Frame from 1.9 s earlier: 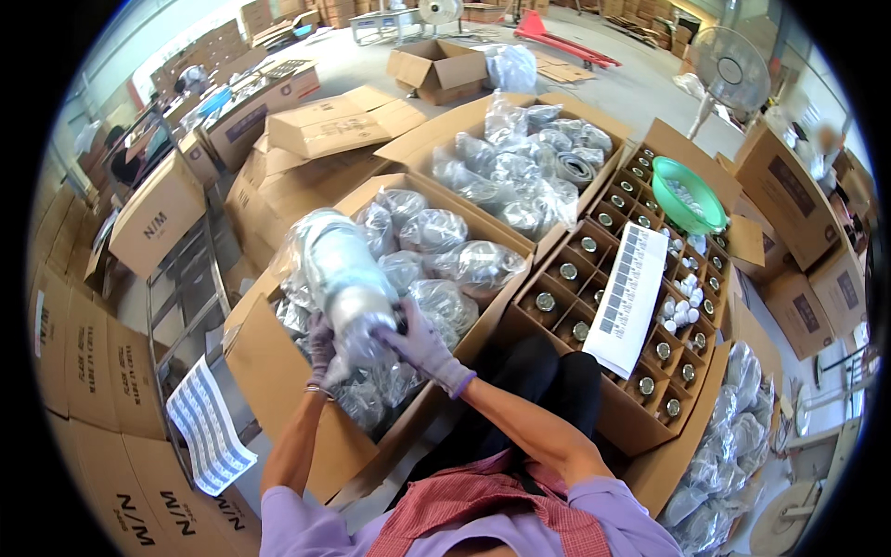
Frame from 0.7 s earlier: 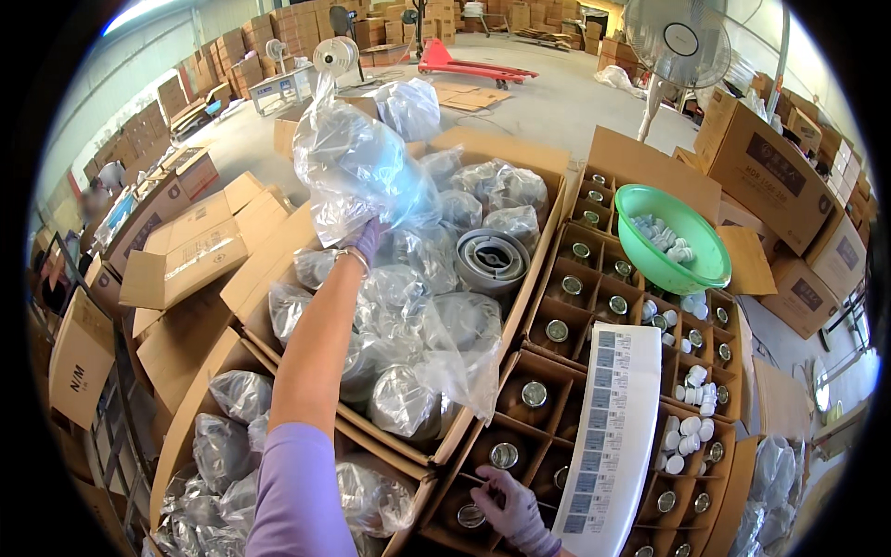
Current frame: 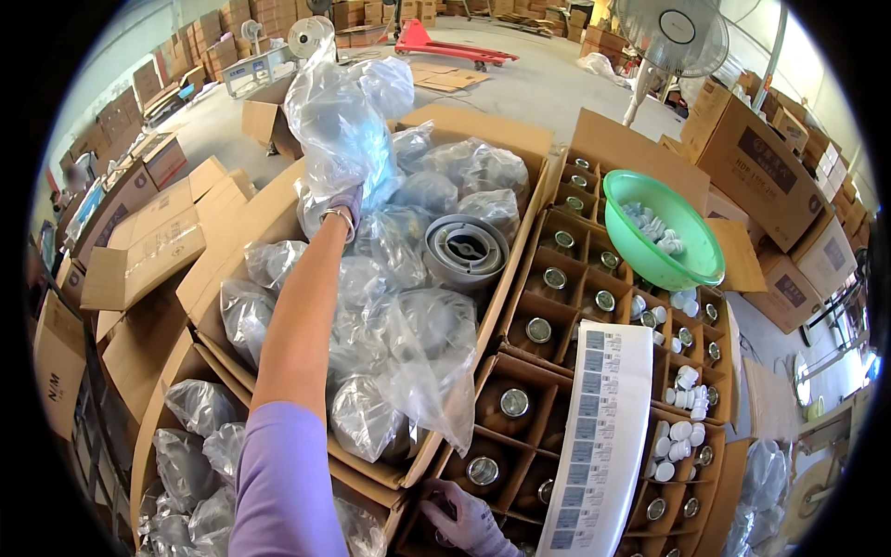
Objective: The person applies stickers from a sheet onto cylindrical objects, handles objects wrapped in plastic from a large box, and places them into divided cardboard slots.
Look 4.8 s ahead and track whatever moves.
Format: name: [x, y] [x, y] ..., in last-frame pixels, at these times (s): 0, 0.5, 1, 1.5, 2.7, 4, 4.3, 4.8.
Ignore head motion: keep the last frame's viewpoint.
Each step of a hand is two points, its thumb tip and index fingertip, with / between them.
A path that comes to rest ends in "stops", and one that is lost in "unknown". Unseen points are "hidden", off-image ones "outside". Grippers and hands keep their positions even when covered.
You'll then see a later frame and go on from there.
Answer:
blue flask in plastic bag: [341, 136] [350, 166] [356, 162] stops
pink flask in plastic bag: [490, 212] [490, 212] [490, 212] [490, 212] [490, 212] [490, 212] [485, 203] [478, 180]
flask with exposed gray base: [465, 251] [465, 251] [465, 251] [462, 235] [438, 294] stops
left hand: [355, 191]/[350, 185] [366, 216]/[371, 210] [371, 269]/[368, 228] [393, 392]/[402, 356] [417, 228]/[422, 212] [387, 268]/[382, 267] stops
right hand: [426, 503]/[431, 481] [417, 503]/[421, 481] [498, 369]/[497, 346] [454, 270]/[455, 232] [440, 224]/[435, 220] [455, 249]/[461, 243] [462, 236]/[464, 229] [479, 227]/[469, 221]

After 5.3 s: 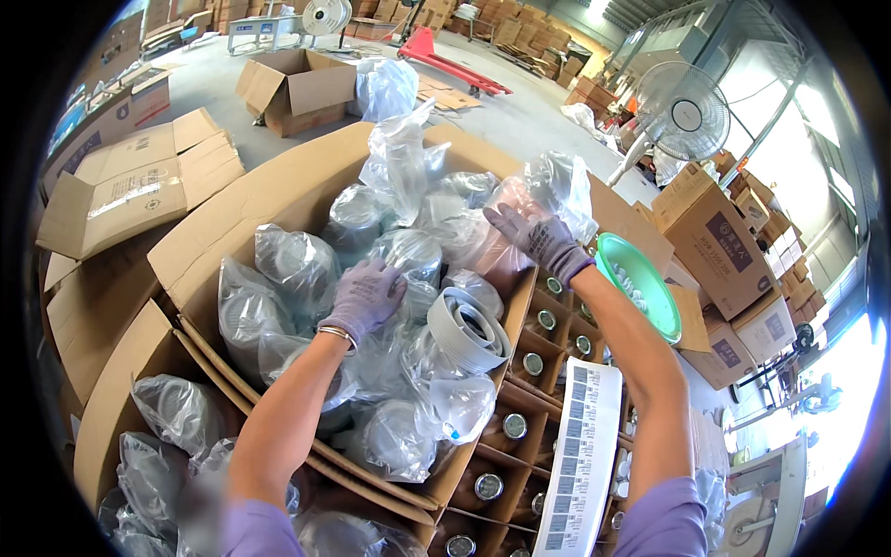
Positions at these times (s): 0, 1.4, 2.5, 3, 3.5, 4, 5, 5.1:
pink flask in plastic bag: [522, 223] outside hidden hidden hidden hidden outside outside
left hand: [401, 284]/[394, 280] outside outside outside outside outside stops
right hand: [515, 230]/[492, 216] outside outside outside outside outside stops

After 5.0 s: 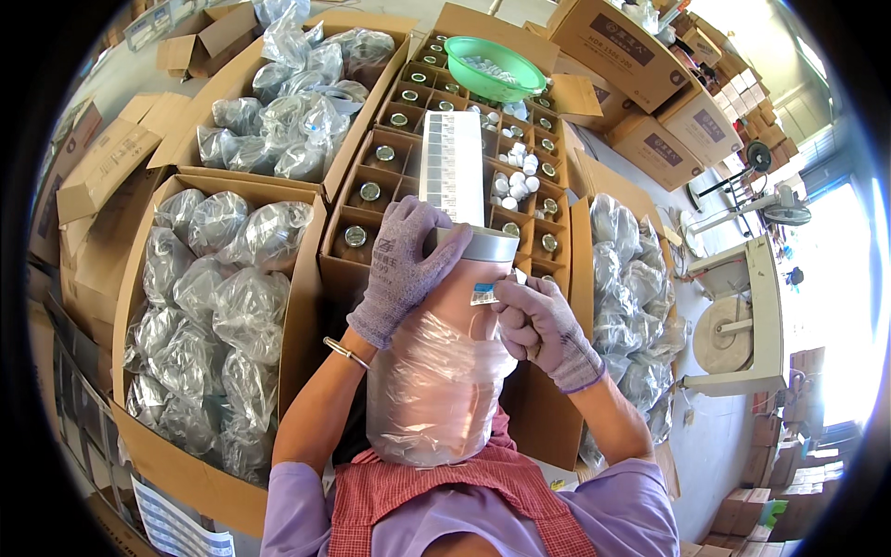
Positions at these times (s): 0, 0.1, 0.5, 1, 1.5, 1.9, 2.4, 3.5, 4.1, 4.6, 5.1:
pink flask in plastic bag: [443, 345] [442, 345] [437, 338] [461, 330] [438, 301] [436, 256] [436, 256] [436, 256] [436, 256] [436, 256] [441, 334]
white sticker sheet: [452, 173] [452, 173] [452, 173] [452, 173] [459, 188] [451, 188] [443, 191] [441, 194] [436, 190] [443, 179] [443, 179]
small blue barcode sticker: [484, 294] [485, 292] [550, 271] [528, 313] [541, 314] stops
gray and white label: hidden hidden hidden [430, 244] [430, 244] [430, 244] [430, 244] [430, 244] [426, 240] [506, 210] [457, 283]
small yellow-handled knife: [519, 277] [520, 276] hidden hidden hidden [467, 249] [459, 246] [454, 242] [446, 243] [518, 258] [518, 274]
left hand: [462, 236]/[443, 232] [461, 237]/[442, 232] [391, 213]/[412, 225] [342, 184]/[397, 212] [308, 191]/[354, 216] [421, 202]/[413, 203] [429, 218]/[426, 217] [425, 219]/[428, 217] [422, 218]/[425, 215] [398, 179]/[396, 180] [430, 249]/[420, 191]
right hand: [502, 288]/[505, 306] [504, 287]/[507, 305] [550, 275]/[546, 289] [528, 314]/[528, 324] [472, 240]/[470, 237] [454, 246]/[462, 235] [458, 243]/[458, 245] [451, 241]/[450, 242] [440, 245]/[442, 236] [520, 223]/[519, 219] [490, 271]/[491, 269]

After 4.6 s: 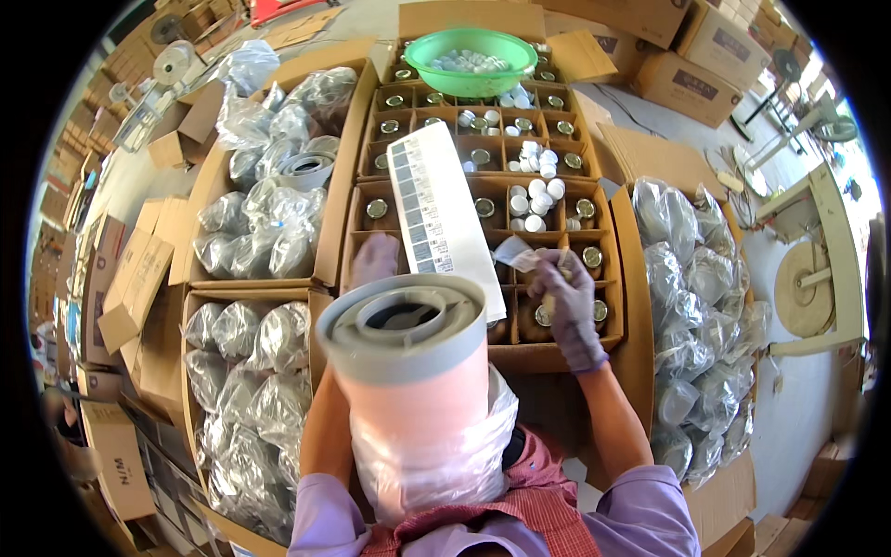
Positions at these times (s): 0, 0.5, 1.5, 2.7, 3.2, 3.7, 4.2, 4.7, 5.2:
pink flask in plastic bag: [420, 401] [429, 464] [444, 435] [390, 462] [394, 467] [412, 455] [401, 434] [391, 441] [437, 436]
gray and white label: [517, 255] [434, 416] [448, 373] hidden hidden hidden hidden hidden hidden
small yellow-handled knife: [544, 309] [509, 393] [505, 364] hidden hidden hidden hidden hidden hidden
left hand: [389, 244]/[394, 238] [387, 396]/[366, 317] [428, 384]/[359, 313] [332, 345]/[309, 349] [346, 364]/[359, 390] [299, 373]/[318, 386] [282, 389]/[278, 337] [322, 369]/[321, 369] [362, 476]/[366, 458]
right hand: [539, 264]/[537, 260] [470, 397]/[475, 389] [468, 371]/[504, 324] [468, 420]/[459, 420] [450, 471]/[449, 461] [654, 547]/[637, 525] [576, 360]/[575, 367] [431, 468]/[390, 372] [537, 334]/[536, 335]

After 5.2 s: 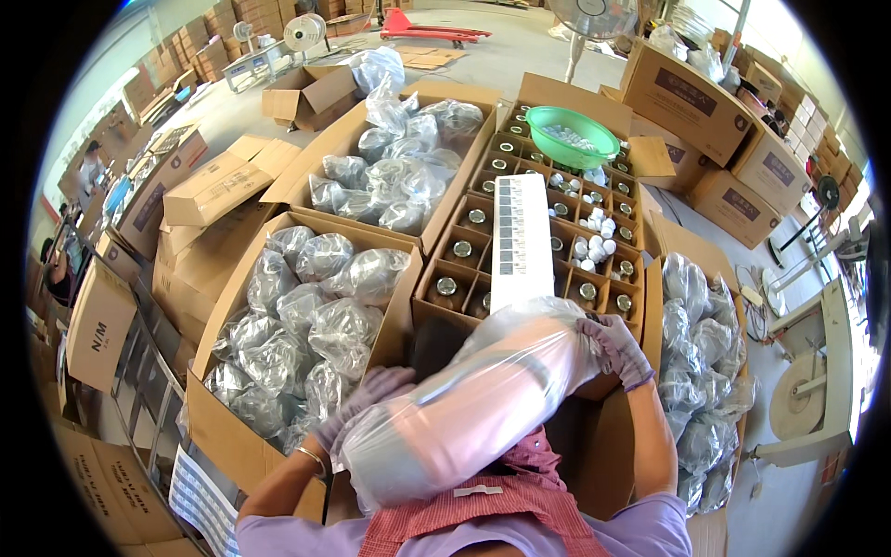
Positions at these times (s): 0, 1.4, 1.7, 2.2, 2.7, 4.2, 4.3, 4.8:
pink flask in plastic bag: [466, 404] [455, 131] [460, 124] stops
left hand: [393, 408]/[408, 389] [426, 146]/[424, 147] [387, 187]/[387, 172] [387, 216]/[384, 198] [391, 218]/[388, 200] [395, 220]/[391, 205] stops
right hand: [579, 326]/[577, 330] [480, 152]/[479, 156] [439, 123]/[437, 120] [446, 161]/[443, 157] [425, 154]/[420, 159] [419, 145]/[424, 139] [421, 154]/[429, 151] [417, 150]/[423, 151]

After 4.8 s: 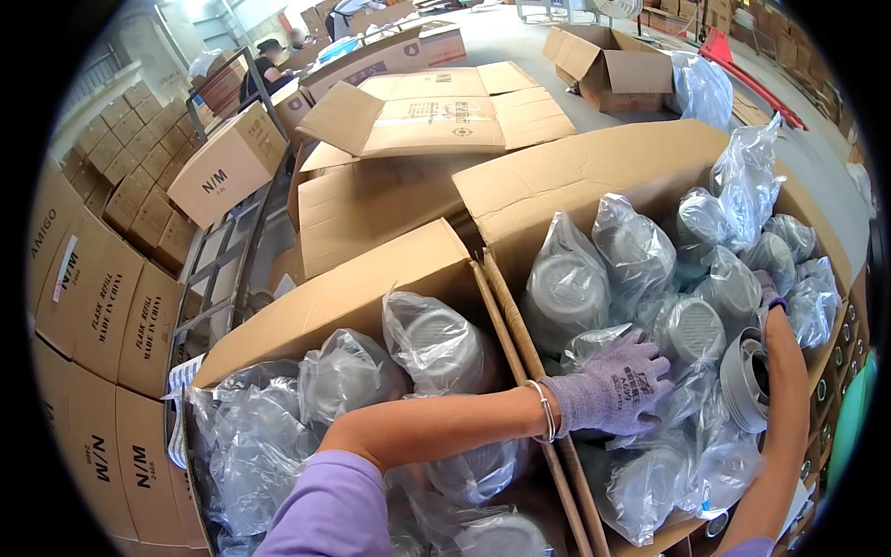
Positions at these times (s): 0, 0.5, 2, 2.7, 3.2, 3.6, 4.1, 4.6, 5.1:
right hand: [736, 270]/[739, 274] [750, 286]/[750, 282] unknown

